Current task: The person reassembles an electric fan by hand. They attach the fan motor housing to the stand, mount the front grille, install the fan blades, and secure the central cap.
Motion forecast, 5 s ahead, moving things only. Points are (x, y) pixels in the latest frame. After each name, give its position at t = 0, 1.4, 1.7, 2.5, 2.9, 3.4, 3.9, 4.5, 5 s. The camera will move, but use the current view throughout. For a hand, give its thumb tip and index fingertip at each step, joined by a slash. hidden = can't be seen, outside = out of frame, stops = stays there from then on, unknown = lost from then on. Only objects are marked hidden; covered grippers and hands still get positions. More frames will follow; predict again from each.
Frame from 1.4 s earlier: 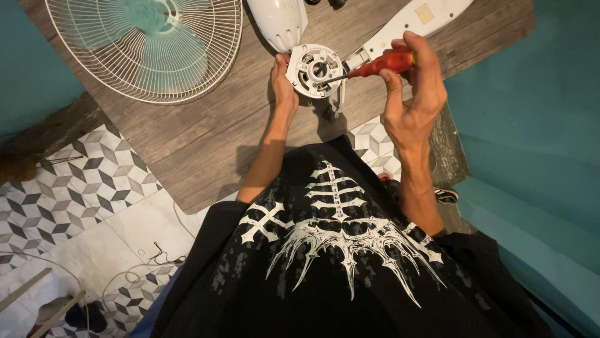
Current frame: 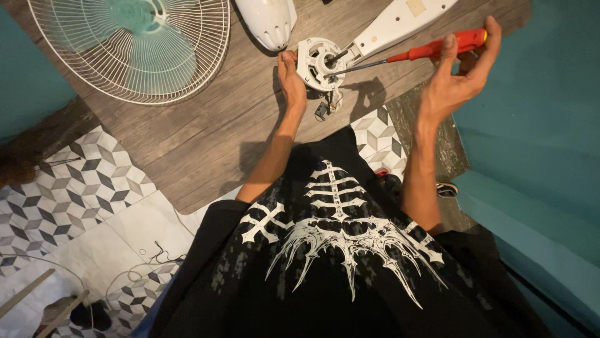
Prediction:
red-handled screwdriver: (422, 52) (379, 85) (388, 70) (392, 25) (393, 26) (381, 22) (387, 24) (385, 34) (389, 36)
left hand: (284, 54)/(297, 59) (280, 50)/(294, 55) (278, 51)/(292, 55) (303, 55)/(305, 46) (307, 60)/(313, 53) (315, 60)/(317, 55) stops
right hand: (450, 37)/(490, 21) (381, 96)/(407, 76) (394, 71)/(426, 47) (414, 10)/outside (421, 16)/outside outside outside (402, 1)/outside (400, 15)/(416, 2)

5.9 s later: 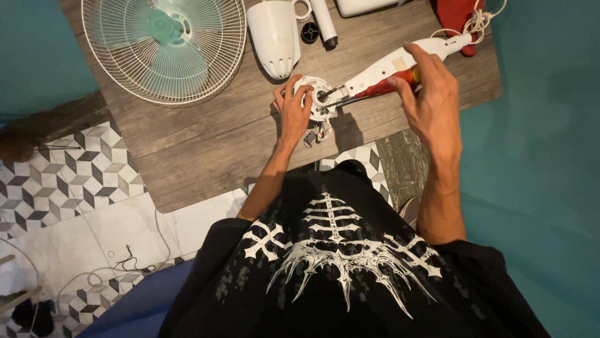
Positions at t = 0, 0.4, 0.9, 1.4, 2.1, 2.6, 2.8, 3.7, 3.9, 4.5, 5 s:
right hand: (390, 76)/(405, 47) (400, 78)/(409, 47) (395, 79)/(403, 43) (387, 75)/(400, 62) (388, 73)/(406, 56) (385, 78)/(407, 77) (387, 74)/(401, 62) (395, 85)/(398, 63) (393, 73)/(412, 82) (396, 77)/(409, 66) (384, 76)/(397, 62)

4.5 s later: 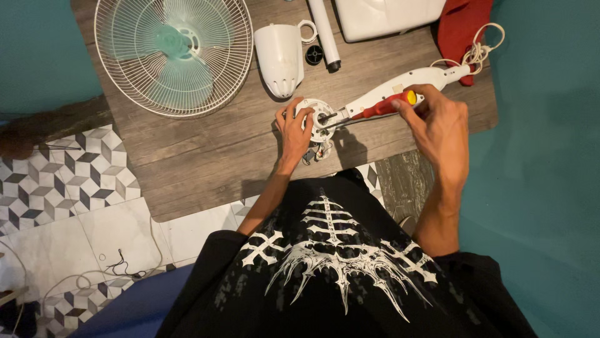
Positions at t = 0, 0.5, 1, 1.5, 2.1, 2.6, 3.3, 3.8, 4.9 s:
red-handled screwdriver: (375, 110) (372, 110) (371, 110) (369, 109) (370, 107) (375, 108) (370, 114) (370, 117) (429, 97)
right hand: (396, 100)/(408, 91) (386, 98)/(398, 86) (382, 106)/(388, 88) (375, 110)/(385, 85) (378, 104)/(389, 88) (388, 97)/(403, 88) (377, 114)/(390, 96) (376, 113)/(397, 83) (464, 82)/(487, 72)

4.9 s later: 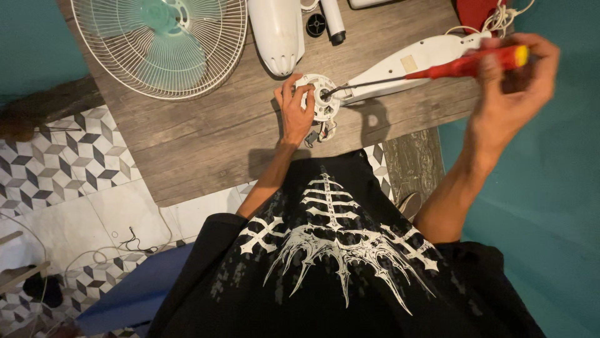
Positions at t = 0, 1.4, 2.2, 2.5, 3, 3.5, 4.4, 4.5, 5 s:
red-handled screwdriver: (445, 69) (364, 49) (344, 45) stops
white fan motor assembly: (318, 97) (319, 95) (317, 102) (316, 108) (309, 107) (307, 106) (299, 116) stops
left hand: (312, 93)/(313, 89) (307, 93)/(308, 92) (309, 97)/(298, 79) (308, 100)/(286, 88) (298, 95)/(291, 90) (295, 98)/(291, 92) (279, 104)/(287, 97) (277, 104)/(287, 97) (274, 106)/(283, 101)
right hand: (488, 51)/(515, 38) (390, 37)/(402, 24) (315, 133)/(328, 79) (317, 126)/(329, 82) (310, 125)/(325, 86) (306, 124)/(326, 87) (327, 125)/(327, 113) (331, 122)/(330, 112) (347, 116)/(344, 113)

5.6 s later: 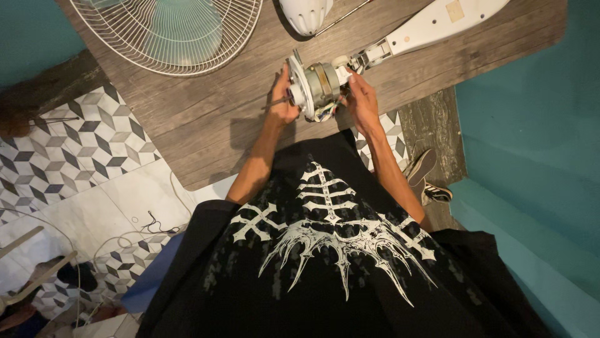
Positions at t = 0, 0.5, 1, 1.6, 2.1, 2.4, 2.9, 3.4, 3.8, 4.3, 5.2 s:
white fan motor assembly: (316, 85) (319, 88) (316, 76) (324, 77) (324, 74) (323, 76) (325, 73) (325, 74) (325, 72) (326, 72) (336, 62)
translucent teal fan blades: (174, 8) (174, 8) (174, 8) (174, 8) (174, 8) (174, 8) (174, 8) outside outside (169, 5) (175, 56)
left hand: (284, 66)/(304, 67) (293, 62)/(315, 66) (297, 50)/(288, 54) (308, 58)/(304, 70) (301, 56)/(303, 62) (303, 54)/(306, 58) (225, 36)/(231, 33) (219, 38)/(224, 29) (221, 48)/(213, 40) (222, 64)/(214, 56) (251, 101)/(241, 94)
right hand: (351, 79)/(343, 70) (348, 84)/(349, 69) (342, 78)/(324, 79) (352, 70)/(340, 74) (338, 85)/(342, 49) (312, 109)/(340, 51) (316, 104)/(345, 48) (316, 105)/(345, 50) (316, 104)/(346, 48) (316, 103)/(346, 47) (328, 95)/(359, 35)

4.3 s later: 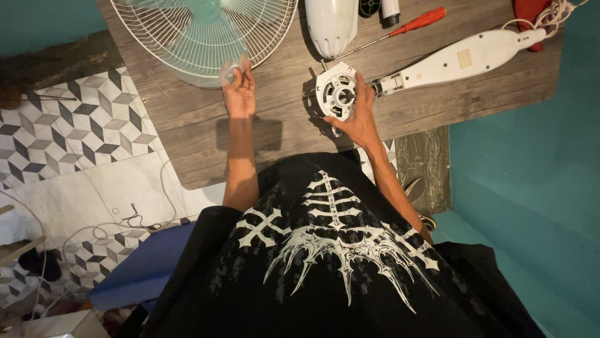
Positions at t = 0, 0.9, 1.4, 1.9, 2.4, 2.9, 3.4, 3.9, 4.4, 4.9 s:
white fan motor assembly: (338, 93) (349, 85) (343, 76) (340, 78) (344, 79) (353, 84) (352, 81) (350, 82) (353, 79) (358, 80)
translucent teal fan blades: (204, 11) (197, 59) (212, 85) (228, 90) (235, 87) stops
white wire fan grille: (204, 16) (204, 16) (204, 16) (204, 16) (204, 16) (204, 16) outside outside outside outside
left hand: (236, 72)/(228, 62) (259, 110)/(249, 102) (275, 124)/(270, 116) (285, 121)/(296, 111) (324, 86)/(322, 81) (341, 91)/(334, 73) (342, 82)/(334, 68) (340, 82)/(331, 69) (341, 82)/(334, 68) (345, 83)/(339, 69)
right hand: (325, 121)/(361, 73) (337, 114)/(374, 64) (335, 110)/(363, 51) (335, 111)/(357, 50) (337, 111)/(362, 50) (375, 36)/(372, 18) (295, 10)/(302, 6) (297, 13)/outside (311, 1)/outside outside

